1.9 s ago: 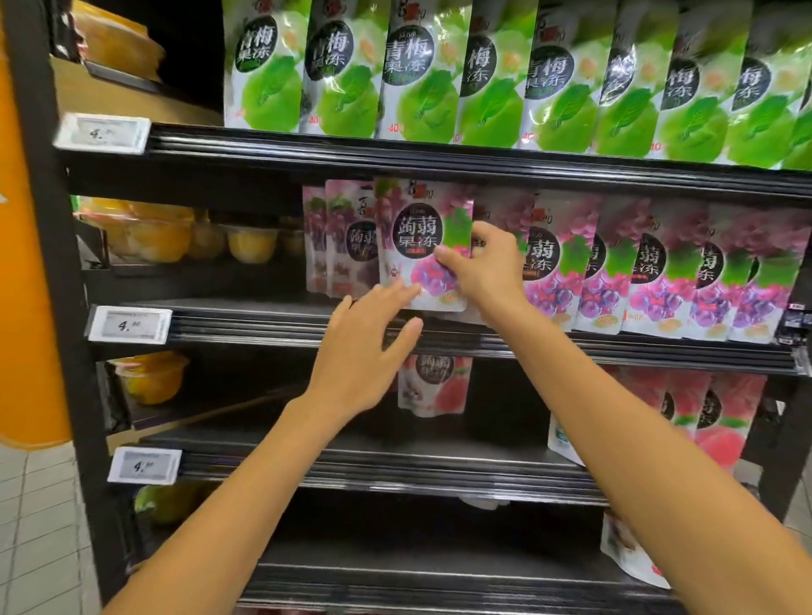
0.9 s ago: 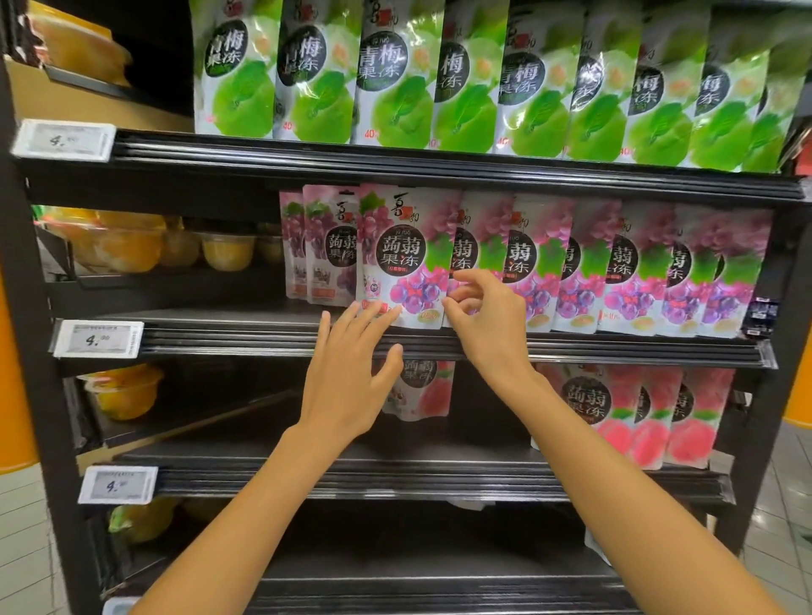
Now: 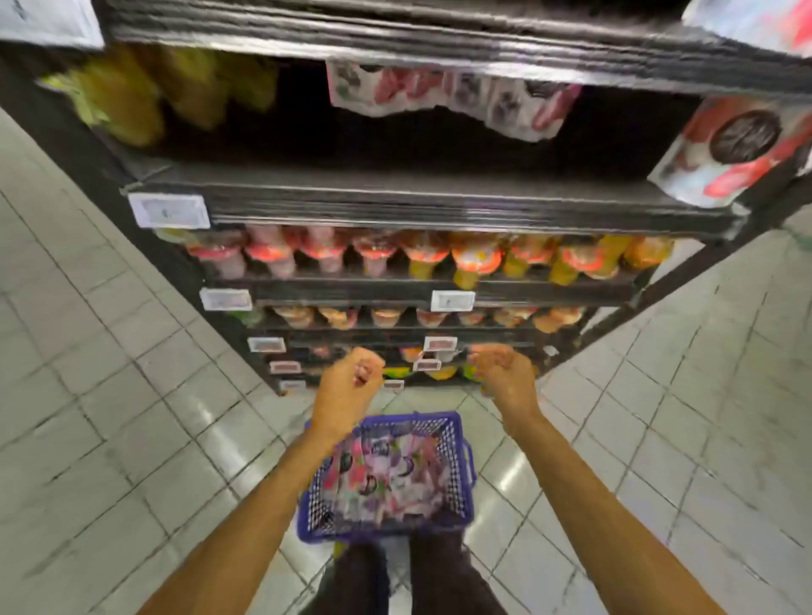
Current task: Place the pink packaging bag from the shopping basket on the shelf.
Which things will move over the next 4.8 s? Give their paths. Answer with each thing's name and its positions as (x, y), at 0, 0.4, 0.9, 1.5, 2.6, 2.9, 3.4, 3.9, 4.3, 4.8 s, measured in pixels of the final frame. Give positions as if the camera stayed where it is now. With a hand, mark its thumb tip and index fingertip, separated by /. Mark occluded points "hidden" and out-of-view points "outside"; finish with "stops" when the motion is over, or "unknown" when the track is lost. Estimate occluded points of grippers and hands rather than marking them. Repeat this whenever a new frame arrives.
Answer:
purple grape jelly pouch: hidden hidden (407, 470) (408, 475) (479, 290) (533, 79) outside hidden hidden hidden
purple grape jelly pouch: hidden hidden (373, 485) (373, 488) (356, 302) (298, 104) outside outside outside outside
left hand: (377, 373)/(383, 372) (374, 472)/(376, 468) (367, 496)/(359, 495) (377, 502)/(360, 507) (360, 345)/(348, 320) (308, 189)/(290, 139) outside outside outside outside
right hand: (476, 356)/(469, 355) (451, 458)/(447, 456) (422, 476)/(424, 471) (410, 491)/(413, 490) (471, 333)/(482, 298) (522, 160)/(535, 116) outside unknown

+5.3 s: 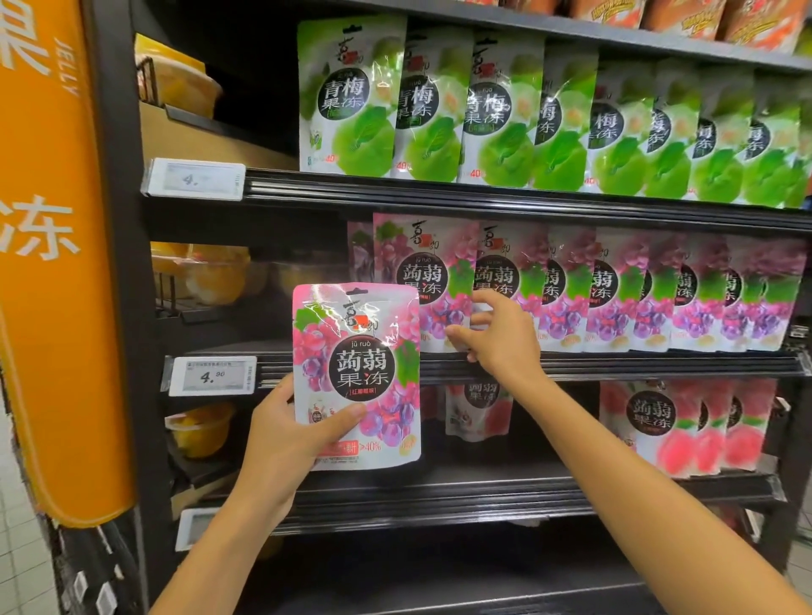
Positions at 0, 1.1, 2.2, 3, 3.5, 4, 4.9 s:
purple grape jelly pouch: (425, 280) (456, 279) stops
purple grape jelly pouch: (358, 375) (370, 280) (388, 279) stops
left hand: (364, 411)/(340, 377) (383, 347)/(374, 303) (409, 348)/(397, 310) outside outside outside outside
right hand: (446, 324)/(468, 292) (379, 287)/(384, 283) (478, 308)/(482, 309) (535, 613)/(529, 613) outside outside outside

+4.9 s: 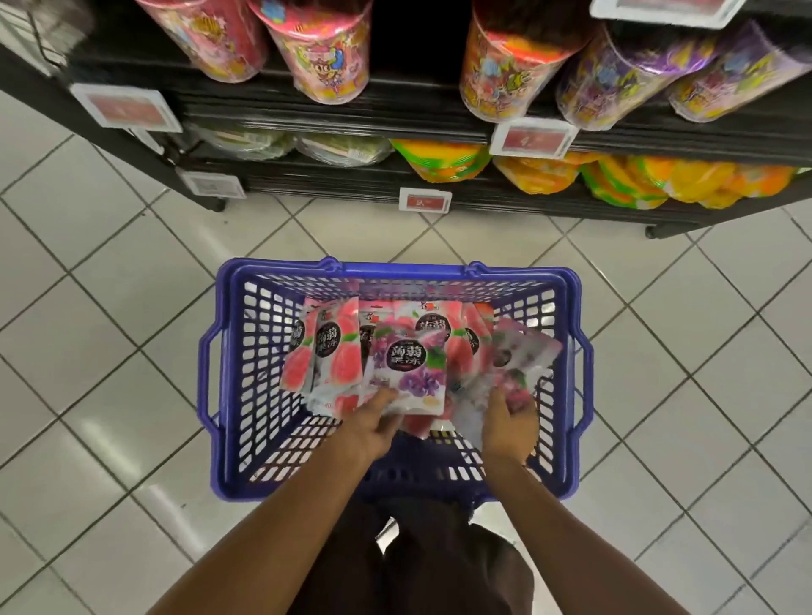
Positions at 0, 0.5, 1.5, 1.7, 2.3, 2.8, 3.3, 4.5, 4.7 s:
purple grape jelly pouch: (505, 378) (487, 349) hidden hidden hidden hidden hidden hidden hidden
purple grape jelly pouch: (407, 366) (343, 369) hidden hidden hidden hidden hidden hidden hidden
left hand: (406, 396)/(400, 401) (346, 434)/(370, 388) unknown
right hand: (495, 388)/(499, 393) (523, 340)/(500, 341) unknown

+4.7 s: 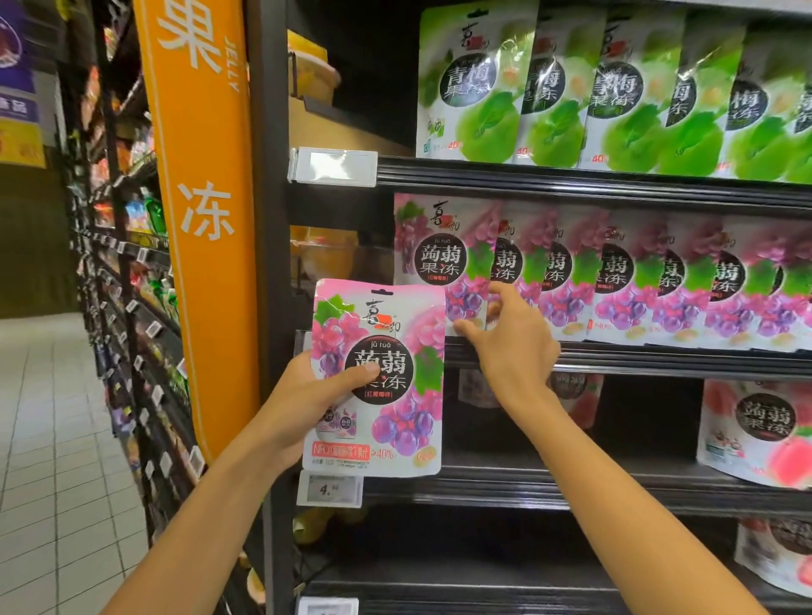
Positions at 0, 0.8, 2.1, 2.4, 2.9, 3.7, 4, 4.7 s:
purple grape jelly pouch: (444, 262) (462, 268) stops
purple grape jelly pouch: (376, 378) (408, 295) (389, 267) stops
left hand: (376, 371)/(372, 347) (363, 262)/(355, 263) (434, 373)/(452, 360) (460, 500)/(482, 497) outside outside outside outside
right hand: (456, 315)/(489, 282) (428, 294)/(438, 309) (490, 368)/(479, 356) (532, 493)/(522, 482) outside outside outside outside

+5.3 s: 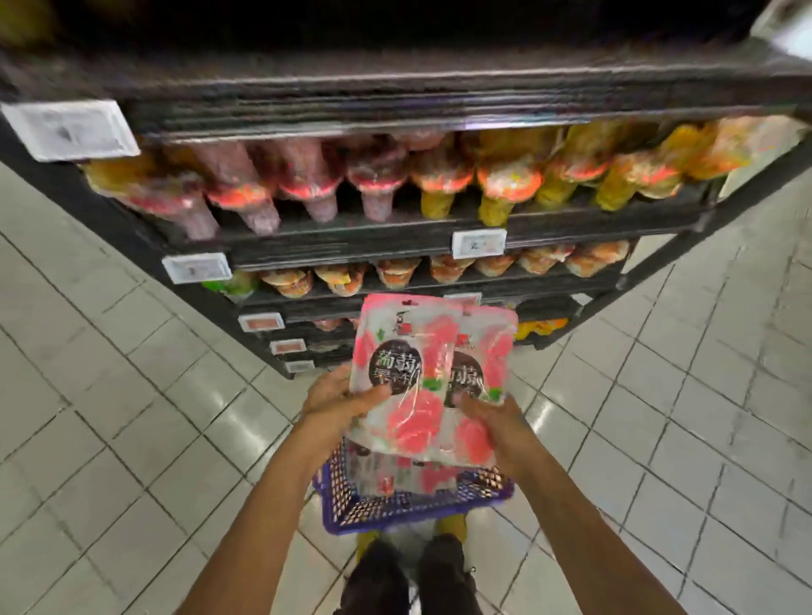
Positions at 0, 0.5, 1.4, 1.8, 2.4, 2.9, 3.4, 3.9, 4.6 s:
pink peach jelly pouch: (472, 384) (711, 184) outside outside outside outside stops
pink peach jelly pouch: (402, 374) (478, 125) outside outside outside outside outside outside outside
left hand: (394, 399)/(382, 367) (476, 179)/(426, 122) unknown
right hand: (450, 403)/(457, 391) (683, 220)/(663, 189) outside outside outside outside outside outside (731, 11)/outside

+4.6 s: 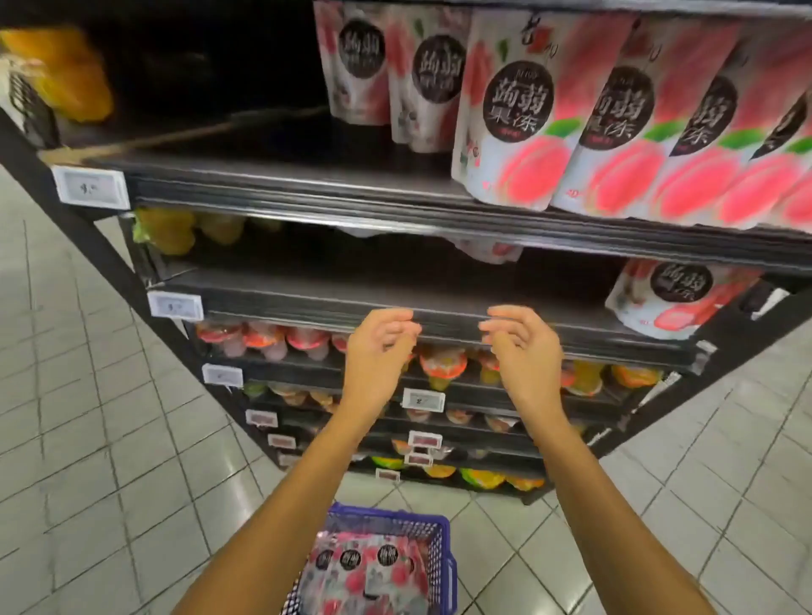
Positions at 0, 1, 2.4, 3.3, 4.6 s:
pink peach jelly pouch: (392, 564) (392, 564) (379, 495) (408, 294) (451, 128)
pink peach jelly pouch: (351, 567) (351, 567) (317, 491) (272, 284) (282, 209)
left hand: (412, 335)/(413, 320) (321, 597)/(326, 595) (322, 527)/(320, 511) (262, 334)/(274, 293) (270, 253)/(277, 220)
right hand: (496, 330)/(486, 315) (392, 588)/(386, 580) (367, 526)/(384, 506) (397, 330)/(429, 287) (439, 139)/(453, 129)

